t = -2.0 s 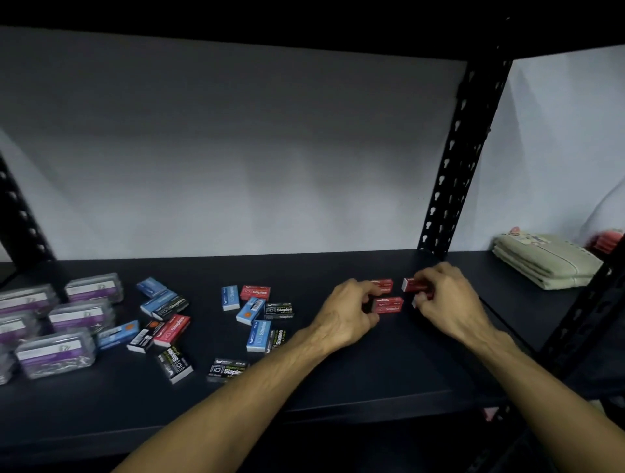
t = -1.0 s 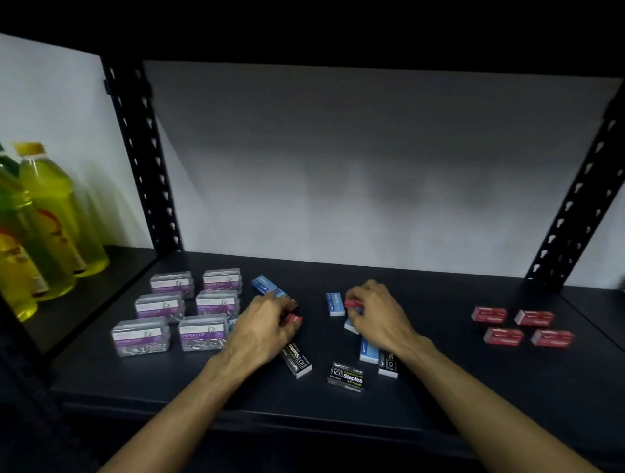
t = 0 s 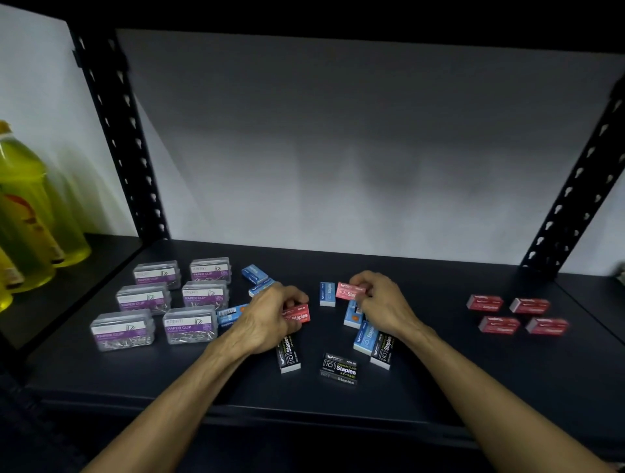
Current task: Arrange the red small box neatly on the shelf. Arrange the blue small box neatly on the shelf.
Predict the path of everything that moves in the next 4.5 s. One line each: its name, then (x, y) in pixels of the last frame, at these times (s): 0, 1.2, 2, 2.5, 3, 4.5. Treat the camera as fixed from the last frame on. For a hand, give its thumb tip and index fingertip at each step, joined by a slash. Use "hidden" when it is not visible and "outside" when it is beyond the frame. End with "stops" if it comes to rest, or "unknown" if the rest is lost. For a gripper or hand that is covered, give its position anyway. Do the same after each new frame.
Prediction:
small red staple box: (297, 313) (350, 295) (528, 351) (524, 354) stops
small red staple box: (350, 291) (413, 296) (585, 357) (580, 356) stops
left hand: (299, 323)/(307, 297) (355, 301)/(360, 291) (525, 350)/(534, 336) (523, 355)/(530, 332) (522, 341)/(506, 304) (252, 303)/(256, 287)
right hand: (363, 295)/(351, 281) (431, 297)/(414, 285) (605, 360)/(583, 352) (593, 357)/(574, 348) (584, 343)/(574, 318) (261, 279)/(271, 277)

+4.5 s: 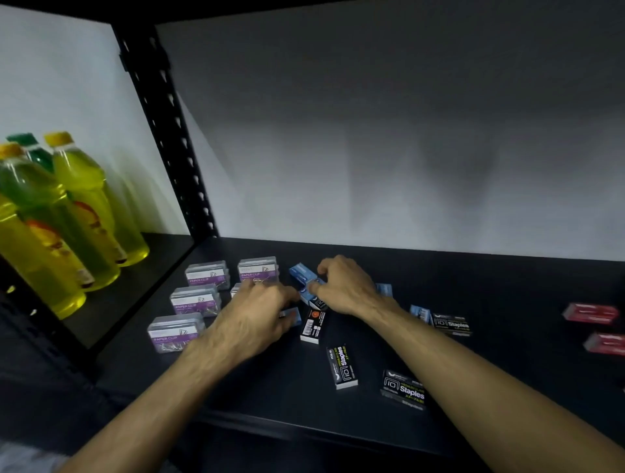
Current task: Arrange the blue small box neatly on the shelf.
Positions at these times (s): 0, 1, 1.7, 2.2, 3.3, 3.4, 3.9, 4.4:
small blue staple box: (291, 316) (296, 319) (316, 304) (386, 302) (430, 321) (429, 320) (438, 309) (427, 306)
small blue staple box: (303, 274) (316, 287) (348, 277) (445, 293) (498, 336) (499, 336) (503, 335) (504, 332)
left hand: (301, 308)/(305, 290) (298, 327)/(306, 299) (322, 316)/(320, 303) (399, 312)/(395, 304) (443, 337)/(448, 310) (441, 336)/(448, 303) (444, 319)/(446, 309) (429, 316)/(446, 302)
right hand: (309, 280)/(320, 277) (328, 296)/(327, 292) (355, 283)/(357, 281) (452, 302)/(457, 301) (511, 346)/(508, 342) (510, 347)/(508, 342) (512, 340)/(517, 339) (498, 341)/(503, 343)

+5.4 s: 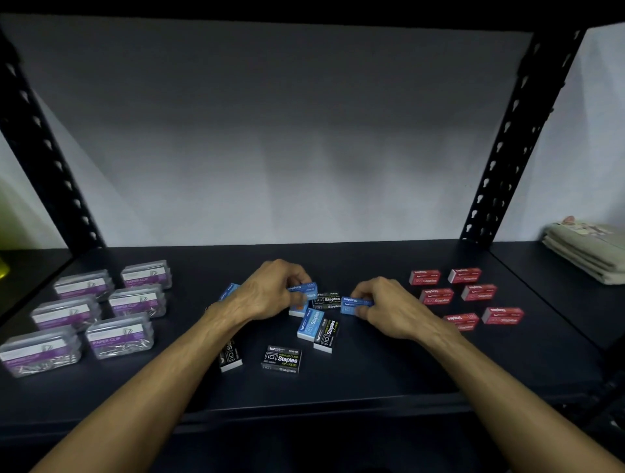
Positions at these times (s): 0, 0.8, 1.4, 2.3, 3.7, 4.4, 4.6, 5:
small blue staple box: (304, 291) (337, 276) (340, 277) (346, 277) (339, 279) stops
small blue staple box: (354, 305) (365, 277) (365, 278) (369, 278) stops
left hand: (307, 297)/(310, 289) (335, 280)/(339, 275) (338, 281)/(344, 276) (344, 282)/(349, 273) (309, 300)/(310, 297) (290, 312)/(299, 299) (283, 305)/(296, 298) (277, 290)/(291, 286)
right hand: (354, 306)/(351, 307) (376, 278)/(366, 274) (374, 278)/(365, 269) (379, 279)/(370, 273) (305, 331)/(308, 321) (314, 330)/(313, 318) (311, 330)/(311, 319) (308, 318)/(314, 327)

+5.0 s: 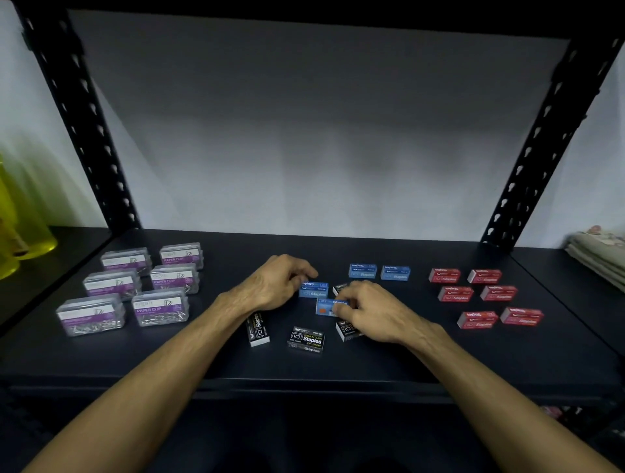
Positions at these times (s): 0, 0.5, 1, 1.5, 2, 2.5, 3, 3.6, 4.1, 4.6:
small blue staple box: (313, 290) (314, 289) (311, 291) (309, 291) (305, 294) (320, 279) (381, 277) (359, 286) (364, 285) (366, 285)
small blue staple box: (330, 307) (333, 306) (331, 314) (327, 314) (331, 313) (366, 291) (412, 286) (398, 290) stops
left hand: (302, 277)/(316, 274) (308, 290)/(317, 277) (307, 291)/(312, 286) (305, 291)/(309, 287) (299, 296)/(306, 289) (313, 280)/(320, 275) (375, 276)/(380, 273) (354, 286)/(357, 283) (359, 284)/(364, 279) (363, 283)/(367, 266)
right hand: (331, 304)/(337, 313) (343, 309)/(335, 301) (336, 315)/(329, 306) (336, 310)/(329, 298) (337, 319)/(336, 306) (375, 295)/(370, 291) (426, 285)/(416, 276) (411, 284)/(401, 272) stops

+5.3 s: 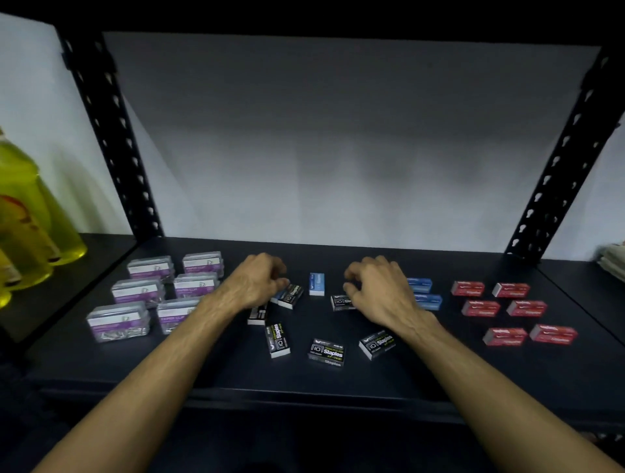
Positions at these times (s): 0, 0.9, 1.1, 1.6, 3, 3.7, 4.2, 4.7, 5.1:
small blue staple box: (278, 294) (288, 286) (286, 284) (283, 284) (282, 285) (293, 276) (374, 297) (392, 315) (391, 316)
small blue staple box: (316, 284) (314, 281) (314, 283) (315, 283) (311, 282) (342, 273) (426, 301) (432, 319) (431, 319)
left hand: (288, 278)/(285, 272) (284, 287)/(287, 278) (280, 285)/(291, 275) (273, 284)/(288, 272) (272, 284)/(286, 268) (288, 278)/(295, 265) (370, 299)/(378, 287) (387, 315)/(395, 304) (386, 317)/(397, 306)
right hand: (345, 280)/(346, 276) (316, 282)/(320, 270) (316, 287)/(322, 278) (320, 292)/(326, 280) (327, 287)/(311, 274) (353, 270)/(343, 265) (445, 299)/(429, 291) (450, 317)/(433, 304) (448, 317)/(431, 301)

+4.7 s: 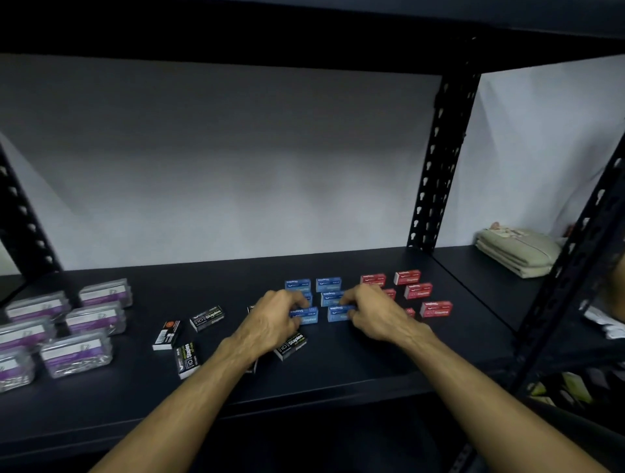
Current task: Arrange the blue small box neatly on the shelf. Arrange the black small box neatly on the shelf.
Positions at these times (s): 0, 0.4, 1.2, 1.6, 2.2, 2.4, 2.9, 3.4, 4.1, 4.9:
small blue staple box: (305, 315) (304, 316) (290, 320) stops
small black staple box: (206, 318) (206, 318) (206, 318) (210, 317) (210, 315) (210, 317) (211, 320) (208, 290) (208, 291) (196, 293)
small black staple box: (263, 312) (263, 312) (263, 312) (254, 312) (255, 312) (257, 311) (256, 317) (235, 292) (231, 287) (229, 289)
left hand: (300, 316)/(307, 305) (299, 318)/(308, 306) (214, 300)/(213, 285) (212, 313)/(208, 301) (212, 318)/(214, 308) (204, 321)/(214, 308) (210, 320)/(215, 315) (199, 290)/(203, 290) (199, 294)/(204, 287) (181, 317)/(181, 303)
right hand: (354, 308)/(341, 299) (352, 308)/(339, 297) (280, 294)/(268, 282) (261, 305)/(248, 296) (261, 308)/(250, 297) (259, 309)/(251, 298) (261, 314)/(255, 312) (249, 287)/(240, 288) (241, 285)/(234, 281) (168, 352)/(197, 339)

